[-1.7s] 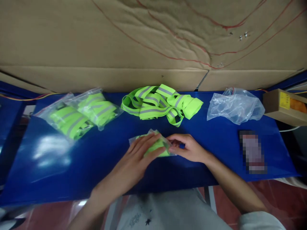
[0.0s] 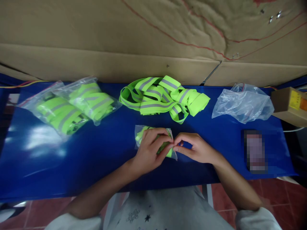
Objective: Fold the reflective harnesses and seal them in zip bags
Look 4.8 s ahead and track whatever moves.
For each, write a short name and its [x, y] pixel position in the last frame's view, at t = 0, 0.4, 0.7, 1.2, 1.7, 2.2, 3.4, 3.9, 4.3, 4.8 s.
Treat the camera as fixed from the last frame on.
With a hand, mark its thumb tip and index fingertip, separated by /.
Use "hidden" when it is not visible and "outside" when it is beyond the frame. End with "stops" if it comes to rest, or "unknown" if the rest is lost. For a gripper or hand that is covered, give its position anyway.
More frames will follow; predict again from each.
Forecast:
rolled green reflective harness: [154, 141] [155, 140] [157, 143] [162, 141] [163, 136] [165, 138] [168, 139] [177, 137] [251, 100] [173, 110]
clear zip bag: [155, 141] [157, 141] [158, 144] [165, 140] [163, 135] [165, 138] [164, 140] [166, 138] [164, 132] [172, 140]
left hand: [171, 145]/[172, 142] [170, 142]/[171, 142] [167, 145]/[169, 144] [168, 152]/[165, 141] [168, 145]/[172, 138] [171, 147]/[179, 141] [168, 147]/[174, 140] [174, 149]/[166, 123] [164, 143]/[156, 121] [169, 148]/[165, 126]
right hand: [173, 150]/[174, 149] [173, 150]/[175, 148] [173, 150]/[177, 153] [182, 133]/[187, 136] [179, 141]/[179, 133] [175, 141]/[177, 131] [168, 148]/[169, 135] [177, 145]/[182, 136] [248, 110]/[237, 106] [203, 143]/[199, 113]

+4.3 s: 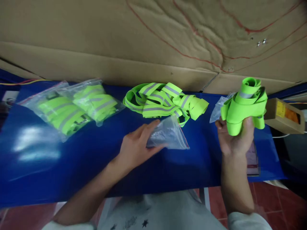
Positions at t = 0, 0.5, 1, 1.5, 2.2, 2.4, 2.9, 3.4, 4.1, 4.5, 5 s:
rolled green reflective harness: [245, 107] [173, 114] stops
green reflective harness with buckle: [96, 103] [96, 103] [96, 103] [96, 103] [96, 103] [96, 103] [76, 98] [157, 137] [147, 134] [147, 135] [151, 135]
clear zip bag: [168, 134] [174, 142] [247, 108] [243, 108] [245, 114] [241, 114] stops
clear zip bag: [95, 102] [95, 102] [95, 102] [95, 102] [95, 102] [95, 102] [79, 95] [160, 138] [151, 135] [151, 138] [156, 140]
left hand: [166, 145]/[159, 123] [170, 150]/[167, 129] [169, 149]/[171, 133] [167, 146]/[172, 133] [158, 137]/[161, 123] [123, 112]/[105, 91] [22, 100]/[65, 90] [138, 124]/[140, 118] [169, 154]/[164, 153] [164, 152]/[163, 155] [165, 154]/[166, 155]
right hand: [242, 116]/[233, 112] [204, 144]/[200, 117] [255, 118]/[268, 111] [224, 112]/[232, 102] [222, 99]/[237, 95] [228, 97]/[247, 88] [195, 138]/[192, 129] [178, 146]/[179, 148] [167, 151]/[170, 153] [166, 154]/[167, 154] [171, 151]/[173, 155]

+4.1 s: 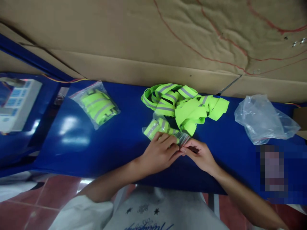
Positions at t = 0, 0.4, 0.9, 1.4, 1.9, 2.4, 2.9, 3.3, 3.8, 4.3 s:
green reflective harness with buckle: [162, 131] [163, 131] [166, 132] [171, 137] [173, 138] [178, 144] [237, 130] [214, 99] [213, 118] [213, 118]
clear zip bag: [166, 132] [166, 135] [171, 137] [172, 138] [176, 138] [180, 144] [180, 143] [186, 198] [198, 164] [283, 125]
left hand: [182, 152]/[177, 150] [177, 150]/[176, 153] [179, 151]/[180, 153] [177, 161]/[185, 136] [180, 168]/[187, 133] [175, 155]/[189, 139] [173, 156]/[178, 130] [170, 201]/[194, 177] [185, 180]/[191, 143] [181, 155]/[185, 147]
right hand: [180, 150]/[182, 152] [179, 152]/[180, 153] [184, 149]/[185, 154] [186, 145]/[191, 150] [181, 151]/[180, 146] [183, 153]/[186, 150] [266, 127]/[252, 118] [228, 129]/[210, 135] [215, 150]/[211, 144] outside

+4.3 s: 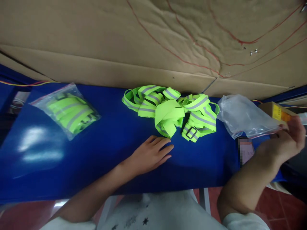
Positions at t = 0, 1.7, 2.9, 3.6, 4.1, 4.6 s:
green reflective harness with buckle: [72, 114] [71, 106] [159, 144] [143, 149] [150, 147] [157, 144]
clear zip bag: [252, 118] [240, 116] stops
clear zip bag: [67, 111] [70, 102] [160, 146] [147, 153] [153, 149] [159, 144]
left hand: [170, 155]/[173, 148] [81, 109]/[56, 95] [153, 159]/[164, 151] [173, 163]/[157, 165] [155, 156]/[153, 165] [162, 153]/[167, 138]
right hand: [284, 125]/[301, 117] [200, 130]/[199, 120] [173, 147]/[172, 152] [165, 160]/[166, 161] [171, 154]/[175, 155] [174, 148]/[176, 148]

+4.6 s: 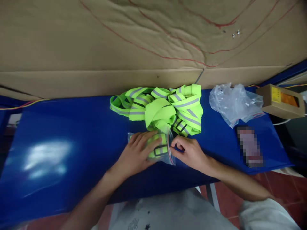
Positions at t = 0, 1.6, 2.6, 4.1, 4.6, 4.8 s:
loose tangled green reflective harness: [134, 103] [134, 103] [134, 103] [93, 124] [89, 109] [73, 109]
rolled green reflective harness: [159, 114] [159, 114] [159, 114] [109, 153] [110, 135] [94, 139]
green reflective harness with buckle: [187, 112] [187, 112] [187, 112] [187, 112] [134, 130] [116, 128]
green reflective harness with buckle: [153, 146] [209, 112] [180, 96] [193, 97] [150, 105] [133, 104]
clear zip bag: [154, 146] [126, 128] [295, 77] [236, 101] stops
left hand: [158, 154]/[161, 139] [127, 137]/[115, 116] [182, 182]/[191, 161] [116, 156]/[90, 138] [119, 141]/[96, 121] [101, 143]/[74, 125]
right hand: [169, 148]/[172, 148] [214, 113]/[218, 112] [267, 97]/outside [201, 92]/[199, 80] [142, 115]/[146, 98] [123, 113]/[129, 95]

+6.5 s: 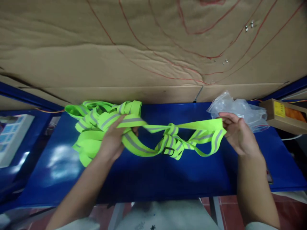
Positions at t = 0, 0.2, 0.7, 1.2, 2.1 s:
green reflective harness with buckle: [172, 139] [170, 140] [174, 133] [176, 137] [175, 131]
left hand: [132, 123]/[134, 124] [122, 123]/[127, 122] [161, 151]/[168, 148] [164, 153]/[167, 141] [173, 161]/[172, 147]
right hand: [237, 118]/[219, 115] [211, 143]/[212, 117] [187, 146]/[179, 139] [181, 155]/[181, 149] [180, 161]/[182, 168]

